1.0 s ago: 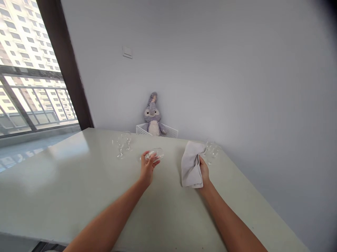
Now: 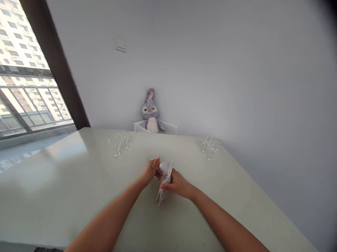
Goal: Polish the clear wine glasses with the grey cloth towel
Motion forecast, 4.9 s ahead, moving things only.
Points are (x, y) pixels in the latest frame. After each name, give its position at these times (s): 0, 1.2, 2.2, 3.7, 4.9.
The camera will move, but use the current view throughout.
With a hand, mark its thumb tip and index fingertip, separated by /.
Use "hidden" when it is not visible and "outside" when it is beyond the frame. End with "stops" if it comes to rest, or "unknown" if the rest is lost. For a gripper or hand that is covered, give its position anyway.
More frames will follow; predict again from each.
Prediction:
grey cloth towel: (165, 180) (171, 176) (177, 171) (171, 157) (166, 168)
clear wine glass: (160, 166) (164, 161) (170, 163) (170, 157) (154, 159)
left hand: (160, 158)/(164, 167) (169, 167)/(169, 156) (165, 166)/(166, 162) (163, 165)/(165, 158) (156, 154)/(156, 152)
right hand: (165, 181)/(163, 176) (174, 162)/(170, 162) (177, 162)/(173, 162) (178, 158)/(170, 159) (168, 174)/(164, 171)

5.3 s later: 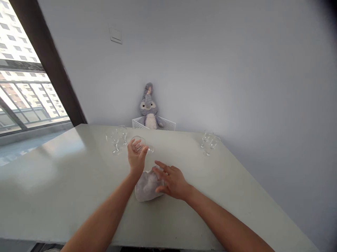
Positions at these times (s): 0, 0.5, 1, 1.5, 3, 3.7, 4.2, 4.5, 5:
grey cloth towel: (148, 186) (151, 184) (151, 184) (151, 184) (160, 159) (164, 171) (164, 169) stops
clear wine glass: (141, 146) (193, 153) (216, 153) stops
clear wine glass: (113, 143) (113, 143) (113, 143) (113, 143) (151, 150) (156, 156) stops
left hand: (147, 147)/(137, 140) (169, 166)/(163, 150) (151, 152)/(148, 149) (119, 155)/(116, 155) (156, 154)/(154, 146) (160, 162)/(162, 151) (162, 161)/(164, 152) (160, 156)/(164, 152) (163, 162)/(165, 152)
right hand: (157, 188)/(155, 169) (185, 159)/(183, 161) (211, 158)/(210, 163) unknown

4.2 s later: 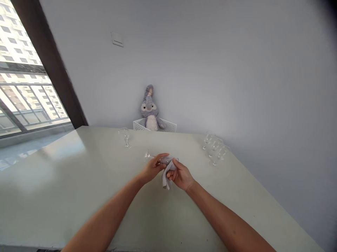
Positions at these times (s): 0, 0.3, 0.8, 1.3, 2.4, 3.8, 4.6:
grey cloth towel: (168, 172) (166, 169) (168, 171) (171, 163) (166, 159) (171, 161) (149, 183)
clear wine glass: (160, 160) (160, 160) (162, 159) (166, 158) (166, 158) (163, 155) (143, 149)
left hand: (165, 163)/(168, 155) (163, 159)/(167, 154) (166, 164)/(168, 154) (164, 162)/(165, 151) (154, 163)/(154, 165) (169, 163)/(167, 157) (149, 149)/(141, 144)
right hand: (172, 159)/(164, 165) (169, 162)/(166, 168) (172, 159)/(167, 166) (169, 162)/(169, 165) (164, 172)/(161, 162) (167, 165)/(167, 169) (154, 195)/(151, 183)

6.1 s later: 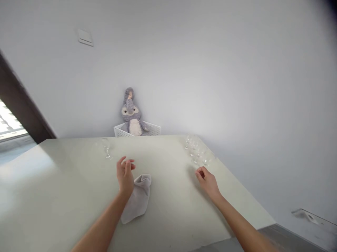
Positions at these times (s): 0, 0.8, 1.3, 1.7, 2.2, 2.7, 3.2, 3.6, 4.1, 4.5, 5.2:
grey cloth towel: (137, 199) (137, 187) (162, 163) (151, 177) (150, 176) (148, 179) (152, 178) (156, 173) (166, 160) (160, 163) (155, 164)
clear wine glass: (106, 148) (105, 149) (137, 155) (143, 168) (145, 170) (144, 172) (145, 172) (152, 169) (142, 161) (152, 167) (153, 163)
left hand: (129, 162)/(127, 158) (99, 149)/(106, 149) (133, 157)/(132, 153) (148, 171)/(146, 162) (146, 170)/(149, 163) (145, 168)/(149, 164) (146, 170)/(148, 161) (145, 173)/(148, 164) (137, 169)/(138, 167) (147, 178)/(147, 179) (149, 173)/(151, 164)
right hand: (198, 171)/(199, 174) (134, 198)/(134, 198) (168, 154)/(166, 159) (152, 177)/(148, 174) (149, 180)/(147, 177) (148, 180)/(146, 179) (146, 184)/(145, 181) (156, 170)/(156, 172) (167, 162)/(164, 161) (153, 175)/(149, 169) (162, 166)/(155, 163)

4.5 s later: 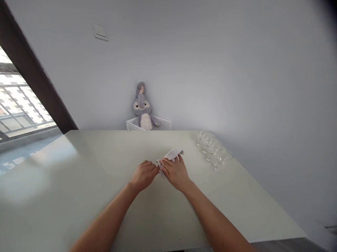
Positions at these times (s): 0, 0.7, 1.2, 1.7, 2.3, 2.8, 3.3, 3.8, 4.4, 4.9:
grey cloth towel: (171, 157) (166, 158) (168, 158) (156, 183) (165, 161) (157, 162) (145, 175) (145, 175) (151, 175) (158, 179)
clear wine glass: (163, 160) (164, 157) (167, 155) (152, 161) (151, 161) (140, 157) (161, 172) (233, 172) (232, 170) (230, 170)
left hand: (157, 171)/(157, 172) (160, 166)/(161, 158) (164, 172)/(165, 160) (152, 163)/(157, 158) (153, 158)/(152, 156) (137, 152)/(137, 155) (167, 180)/(160, 161) (163, 173)/(165, 162) (152, 161)/(148, 155) (164, 176)/(160, 171)
right hand: (163, 168)/(160, 162) (173, 160)/(166, 157) (167, 165)/(165, 162) (161, 177)/(159, 180) (166, 170)/(163, 164) (161, 173)/(157, 170) (167, 170)/(167, 168) (222, 175)/(222, 184) (229, 185)/(229, 185) (179, 184)/(174, 172)

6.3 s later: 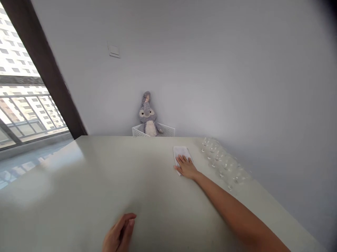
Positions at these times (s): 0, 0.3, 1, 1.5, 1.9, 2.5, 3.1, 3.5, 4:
grey cloth towel: (182, 157) (174, 142) (107, 197) (225, 204) (186, 204) (125, 204) (111, 198) stops
clear wine glass: (226, 165) (226, 165) (226, 165) (226, 165) (226, 165) (226, 165) (226, 167) (187, 157) (168, 152)
clear wine glass: (236, 176) (236, 176) (236, 176) (236, 176) (236, 176) (236, 176) (235, 174) (192, 165) (175, 161)
right hand: (175, 166)/(177, 158) (164, 147)/(169, 143) (100, 232)/(98, 209) (215, 227)/(213, 204) (182, 234)/(179, 208) (247, 198)/(244, 188) (222, 179)/(220, 167) (185, 171)/(185, 160) (220, 168)/(218, 166)

